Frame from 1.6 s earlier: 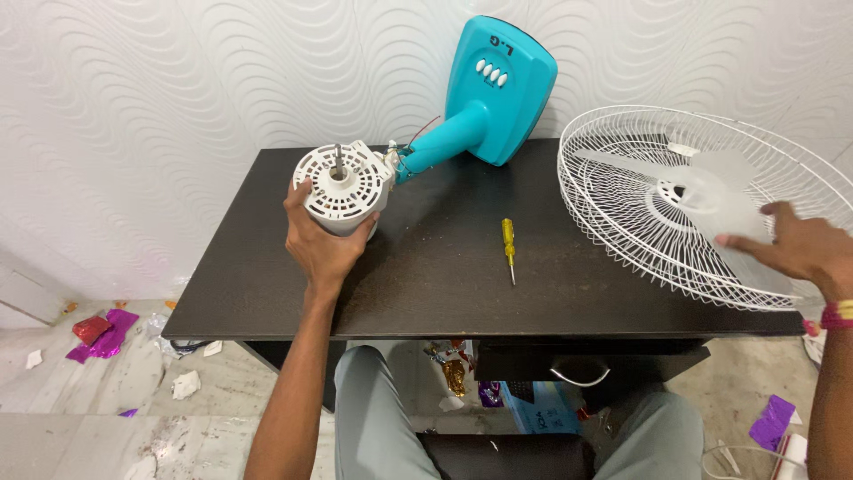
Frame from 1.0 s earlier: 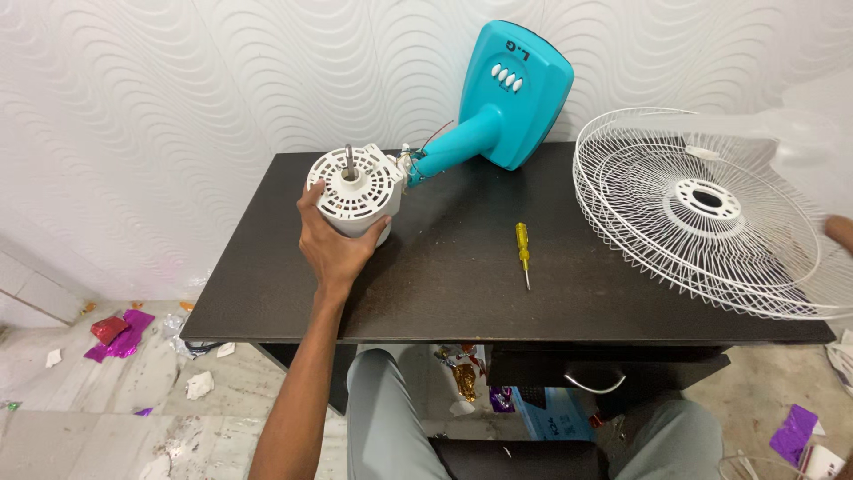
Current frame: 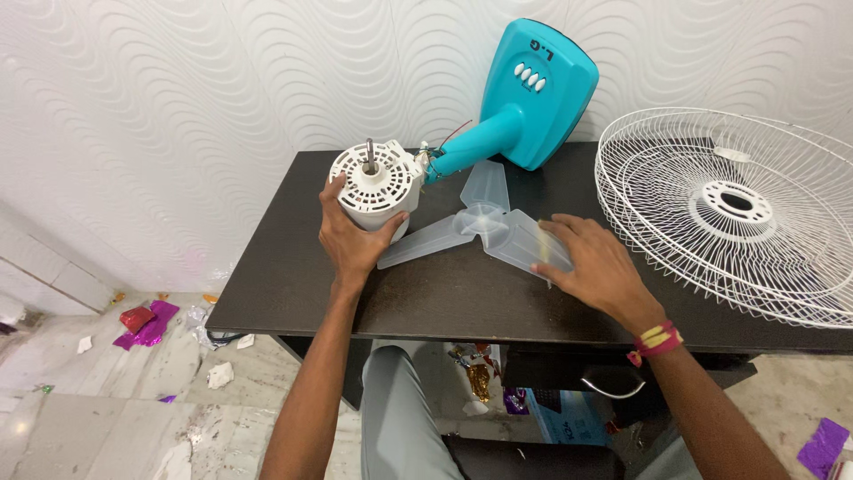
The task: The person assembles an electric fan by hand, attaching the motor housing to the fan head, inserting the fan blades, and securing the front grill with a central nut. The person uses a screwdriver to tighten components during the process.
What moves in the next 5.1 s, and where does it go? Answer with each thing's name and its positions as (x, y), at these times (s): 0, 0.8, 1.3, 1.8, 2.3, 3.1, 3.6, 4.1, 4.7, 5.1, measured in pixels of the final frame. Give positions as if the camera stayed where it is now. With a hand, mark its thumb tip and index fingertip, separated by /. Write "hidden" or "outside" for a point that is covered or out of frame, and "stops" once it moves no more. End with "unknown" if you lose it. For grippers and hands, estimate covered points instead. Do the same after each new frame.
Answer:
teal table fan body with white motor: (472, 145) (469, 145) (466, 146) (460, 143) (453, 146) (443, 140) (448, 139) (447, 143) stops
white wire rear grill with perforated hub: (736, 201) (733, 203) (734, 202) (743, 194) (719, 106) (376, 105) (383, 108) (383, 115) (358, 151) (361, 158)
large white plastic ring nut: (732, 155) (732, 155) (726, 156) (725, 155) (645, 156) (491, 159) (484, 208) (482, 215) (458, 232) (458, 236)
left hand: (406, 214)/(342, 174) (408, 216)/(341, 174) (409, 216)/(337, 173) (410, 216)/(335, 172) (408, 215)/(333, 177) (388, 220)/(343, 178) (385, 205)/(335, 163) (383, 216)/(344, 176) (377, 223)/(354, 195) (365, 218)/(352, 197)
right hand: (532, 265)/(545, 219) (743, 301)/(739, 281) (726, 288)/(734, 255) (737, 270)/(746, 249) (671, 252)/(695, 240) (469, 221)/(488, 224) (474, 240)/(490, 238) (469, 247)/(488, 247) (449, 260)/(470, 261) (462, 255)/(474, 261)

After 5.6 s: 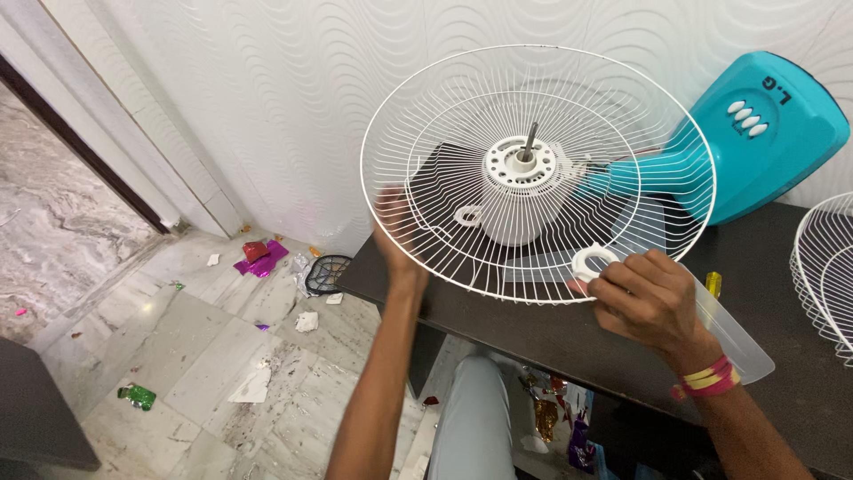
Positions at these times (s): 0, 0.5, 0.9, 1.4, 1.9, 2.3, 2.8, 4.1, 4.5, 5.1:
teal table fan body with white motor: (637, 173) (637, 173) (637, 173) (624, 170) (640, 173) (661, 190) (661, 198) (667, 197) (664, 201) (651, 197)
white wire rear grill with perforated hub: (520, 161) (517, 153) (515, 153) (511, 157) (525, 170) (533, 189) (531, 189) (533, 195) (534, 204) (519, 223)
large white plastic ring nut: (596, 264) (574, 235) (569, 239) (569, 239) (574, 276) (556, 323) (535, 330) (535, 330) (531, 340) (509, 351)
left hand: (393, 199)/(400, 187) (386, 165)/(380, 148) (375, 162)/(374, 147) (375, 159)/(371, 144) (384, 177)/(378, 152) (384, 196)/(377, 160) (381, 184)/(378, 150) (528, 236)/(525, 183) (529, 241)/(521, 199) (519, 257)/(509, 221)
right hand: (588, 284)/(601, 290) (556, 259)/(550, 243) (555, 239)/(544, 216) (522, 135)/(512, 111) (542, 143)/(537, 134) (552, 173)/(547, 162) (549, 171)/(542, 167) (548, 201)/(549, 175) (538, 268)/(550, 252) (532, 233)/(531, 220)

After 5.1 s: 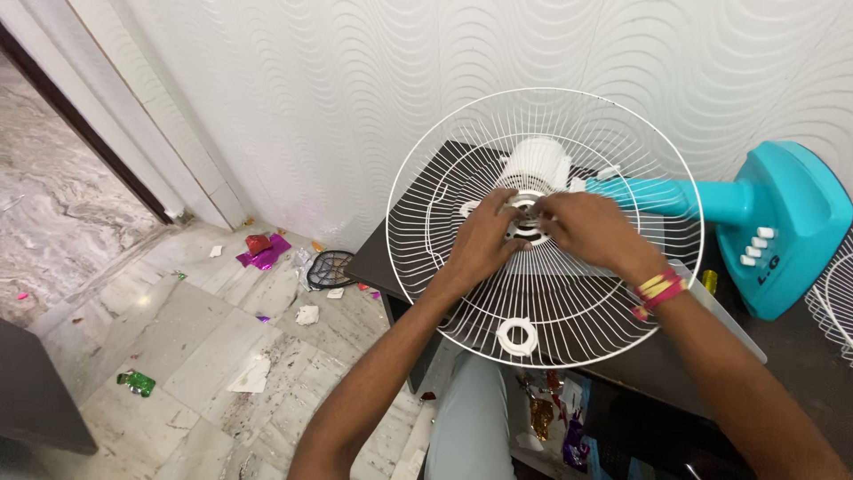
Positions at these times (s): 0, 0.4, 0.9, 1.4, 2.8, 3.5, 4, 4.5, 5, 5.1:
teal table fan body with white motor: (656, 196) (658, 193) (658, 193) (655, 190) (666, 185) (663, 180) (674, 184) stops
white wire rear grill with perforated hub: (529, 219) (521, 227) (518, 226) (523, 210) (551, 164) (554, 155) (552, 158) (551, 166) stops
large white plastic ring nut: (517, 336) (498, 343) (494, 337) (501, 321) (508, 265) stops
left hand: (528, 251)/(519, 217) (506, 234)/(507, 226) (504, 228)/(507, 221) (530, 203)/(527, 208) (548, 157)/(546, 148) (541, 189)/(545, 143) (544, 189)/(528, 118) (546, 200)/(525, 126) (545, 206)/(528, 137) (544, 193)/(518, 132)
right hand: (541, 228)/(541, 216) (577, 213)/(582, 203) (651, 193)/(669, 183) (675, 169)/(668, 160) (700, 162)/(692, 153) (700, 156)/(723, 126) (554, 148)/(548, 132) (562, 149)/(560, 146) stops

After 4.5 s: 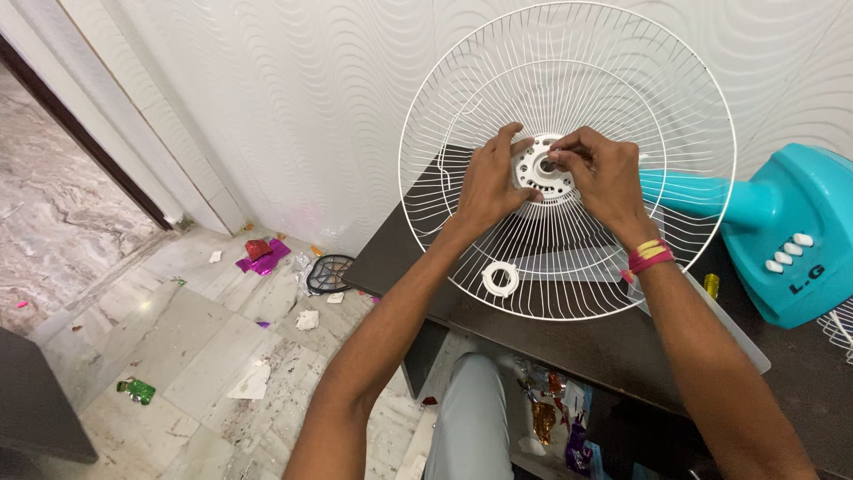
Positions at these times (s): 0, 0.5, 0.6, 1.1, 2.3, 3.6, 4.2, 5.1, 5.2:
large white plastic ring nut: (500, 279) (500, 279) (500, 279) (527, 296) (507, 301) (545, 293) stops
left hand: (543, 203)/(520, 127) (542, 209)/(524, 139) (541, 195)/(513, 134) (413, 173)/(401, 135) (404, 152)/(402, 112) (558, 171)/(556, 152) (558, 164)/(558, 152) (557, 171)/(561, 158) (549, 178)/(560, 154)
right hand: (558, 152)/(556, 148) (560, 155)/(555, 151) (560, 155)/(556, 151) (557, 158)/(553, 154) (561, 161)/(555, 158) (563, 152)/(562, 147) (727, 146)/(764, 131) (730, 145)/(720, 131) (731, 146)/(720, 128)

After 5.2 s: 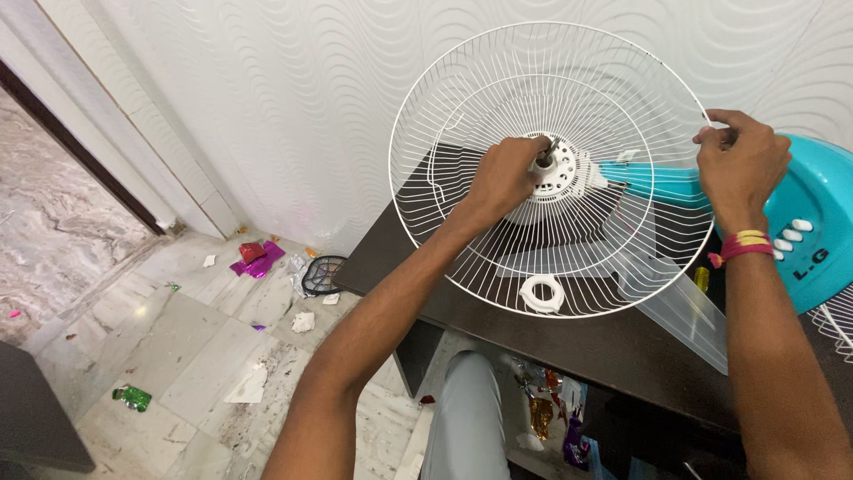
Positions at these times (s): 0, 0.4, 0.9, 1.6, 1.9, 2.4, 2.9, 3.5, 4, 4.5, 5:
teal table fan body with white motor: (665, 183) (666, 183) (667, 187) (681, 191) (679, 188) (676, 187) (676, 187) (675, 181) (673, 186) stops
large white plastic ring nut: (542, 293) (542, 293) (540, 285) (565, 114) (544, 144) (536, 154) (538, 156) stops
left hand: (538, 175)/(548, 151) (530, 175)/(542, 141) (532, 179)/(538, 143) (531, 196)/(536, 144) (531, 192)/(523, 117) (524, 193)/(519, 119) (524, 193)/(520, 137) (527, 191)/(536, 137) (529, 169)/(537, 134) (534, 172)/(529, 136) (531, 169)/(537, 137)
right hand: (717, 137)/(706, 120) (594, 239)/(562, 210) (565, 305)/(512, 275) (552, 146)/(566, 88) (538, 173)/(538, 124) (528, 178)/(549, 141) (541, 172)/(554, 146) (540, 167)/(558, 142) (542, 168)/(556, 144) (541, 179)/(556, 138) (547, 177)/(553, 137)

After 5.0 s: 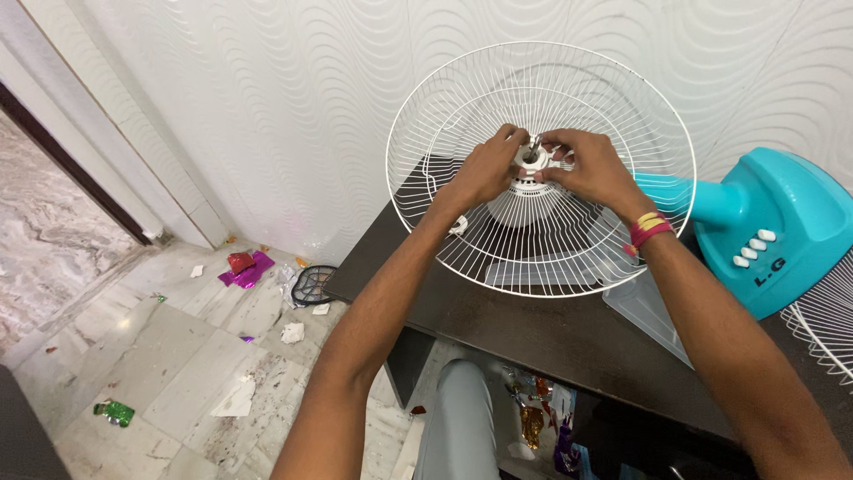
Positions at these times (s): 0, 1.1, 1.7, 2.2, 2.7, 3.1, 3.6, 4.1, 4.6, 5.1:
right hand: (537, 181)/(542, 142) (545, 170)/(536, 132) (542, 177)/(537, 142) (540, 180)/(538, 141) (537, 181)/(545, 145) (534, 180)/(547, 148) (531, 181)/(542, 144) (532, 181)/(536, 145) (528, 183)/(548, 156) (535, 172)/(552, 159)

